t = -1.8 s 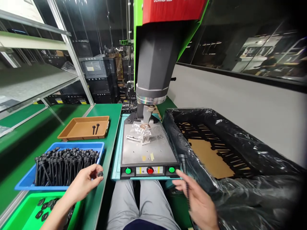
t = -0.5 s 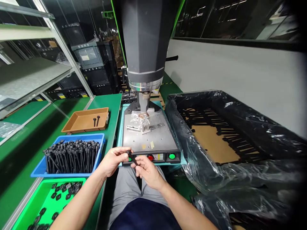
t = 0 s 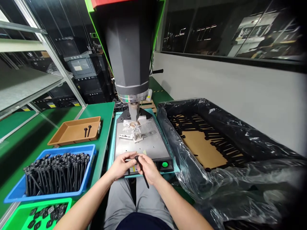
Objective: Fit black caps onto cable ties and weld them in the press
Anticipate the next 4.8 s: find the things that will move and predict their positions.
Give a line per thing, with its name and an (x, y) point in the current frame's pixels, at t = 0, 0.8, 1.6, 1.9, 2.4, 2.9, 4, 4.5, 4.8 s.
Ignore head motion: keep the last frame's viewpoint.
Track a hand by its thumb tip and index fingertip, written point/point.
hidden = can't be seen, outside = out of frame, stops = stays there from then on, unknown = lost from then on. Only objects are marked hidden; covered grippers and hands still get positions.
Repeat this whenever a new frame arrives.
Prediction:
black cable tie: (143, 172) hidden hidden (131, 132) stops
clear plastic film: (132, 130) (135, 130) (133, 128) (132, 128) (135, 123) (134, 125) (132, 121) (131, 123) (132, 124)
left hand: (136, 160)/(137, 153) (133, 130)/(131, 127) (130, 127)/(129, 122) stops
right hand: (139, 155)/(136, 158) (141, 130)/(141, 126) (135, 124)/(135, 121) (135, 124)/(134, 122) (146, 119)/(144, 116) (148, 119)/(143, 122) (149, 119)/(148, 118) stops

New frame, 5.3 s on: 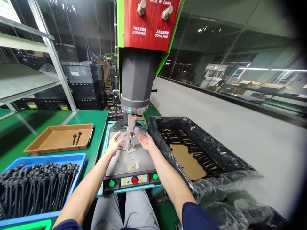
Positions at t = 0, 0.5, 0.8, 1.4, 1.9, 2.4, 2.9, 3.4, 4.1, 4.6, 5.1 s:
black cable tie: (130, 141) (130, 141) (130, 141) (130, 141) (130, 141) (130, 141) (130, 141) (130, 141) (129, 143) (133, 148) (142, 166)
clear plastic film: (130, 135) (130, 135) (130, 135) (130, 135) (130, 135) (130, 135) (130, 135) (133, 137) (130, 136) (131, 139) (130, 144)
left hand: (124, 138)/(121, 131) (109, 155)/(106, 151) (111, 176)/(105, 169) (111, 181)/(106, 169) (111, 181)/(106, 169) (111, 168)/(109, 163) (124, 137)/(123, 133) (128, 137)/(127, 134) (130, 138)/(126, 130) (130, 143)/(127, 135) (129, 159)/(128, 152)
right hand: (146, 133)/(143, 134) (155, 153)/(154, 154) (157, 173)/(160, 166) (157, 176)/(160, 167) (157, 175)/(161, 166) (157, 175)/(161, 166) (157, 176)/(161, 167) (142, 154)/(140, 150) (131, 135)/(131, 136) (137, 142)/(136, 141) (144, 160)/(143, 157)

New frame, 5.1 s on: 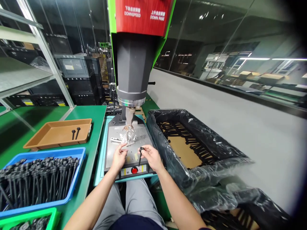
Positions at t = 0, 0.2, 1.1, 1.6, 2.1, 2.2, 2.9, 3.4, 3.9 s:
black cable tie: (140, 157) (134, 160) (112, 173) (1, 206) hidden hidden hidden hidden hidden
small black cap: (141, 149) (136, 155) (108, 167) hidden hidden hidden hidden hidden hidden
left hand: (128, 151)/(127, 145) (131, 163)/(131, 157) (112, 180)/(114, 177) (7, 202)/(10, 198) outside (2, 196)/(1, 197) (2, 196)/outside (2, 193)/(5, 189) outside/(1, 190)
right hand: (142, 151)/(141, 149) (134, 159)/(135, 150) (107, 175)/(108, 162) (108, 178)/(110, 165) (111, 182)/(112, 171) (110, 184)/(110, 174) (111, 184)/(111, 178) (112, 185)/(112, 180) (111, 186)/(111, 182)

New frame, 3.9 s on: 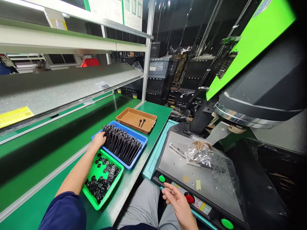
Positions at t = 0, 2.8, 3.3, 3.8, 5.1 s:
small black cap: hidden hidden hidden (131, 157) (185, 167)

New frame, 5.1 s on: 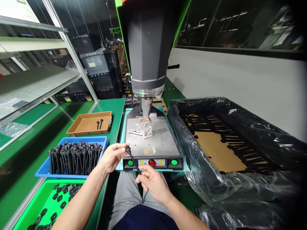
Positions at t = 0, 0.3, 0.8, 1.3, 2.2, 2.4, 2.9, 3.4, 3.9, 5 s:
black cable tie: (134, 162) (135, 162) (134, 162) (134, 163) (153, 167) (154, 159) (151, 137) hidden hidden hidden
small black cap: (128, 149) (128, 149) (128, 149) (129, 149) (150, 151) (151, 145) hidden hidden hidden hidden
clear plastic film: (146, 127) (146, 127) (146, 127) (146, 127) (146, 127) (146, 127) (147, 126) (146, 124) (145, 126) (154, 127)
left hand: (126, 149)/(125, 145) (126, 150)/(126, 145) (126, 150)/(125, 145) (128, 150)/(127, 146) (147, 152)/(148, 148) (139, 133)/(138, 130) (146, 125)/(144, 121) (146, 123)/(143, 117) (145, 122)/(142, 116) (148, 126)/(143, 115)
right hand: (139, 175)/(139, 170) (138, 174)/(138, 169) (135, 172)/(134, 169) (136, 171)/(135, 169) (152, 150)/(149, 152) (151, 144)/(150, 145) (149, 128)/(151, 124) (148, 122)/(148, 119) (147, 119)/(146, 117) (160, 127)/(160, 123)

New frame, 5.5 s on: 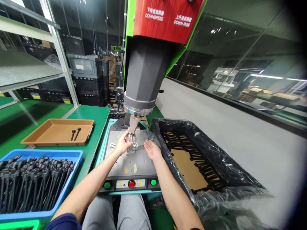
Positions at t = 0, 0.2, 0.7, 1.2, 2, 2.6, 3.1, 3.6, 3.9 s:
left hand: (134, 143)/(130, 130) (133, 143)/(131, 130) (134, 143)/(130, 131) (133, 143)/(129, 130) (107, 179)/(101, 168) (106, 181)/(102, 168) (106, 178)/(102, 168) (126, 146)/(124, 144) (131, 140)/(127, 139)
right hand: (150, 140)/(150, 140) (149, 142)/(149, 141) (149, 141)/(148, 142) (152, 141)/(149, 142) (154, 178)/(159, 170) (154, 181)/(159, 170) stops

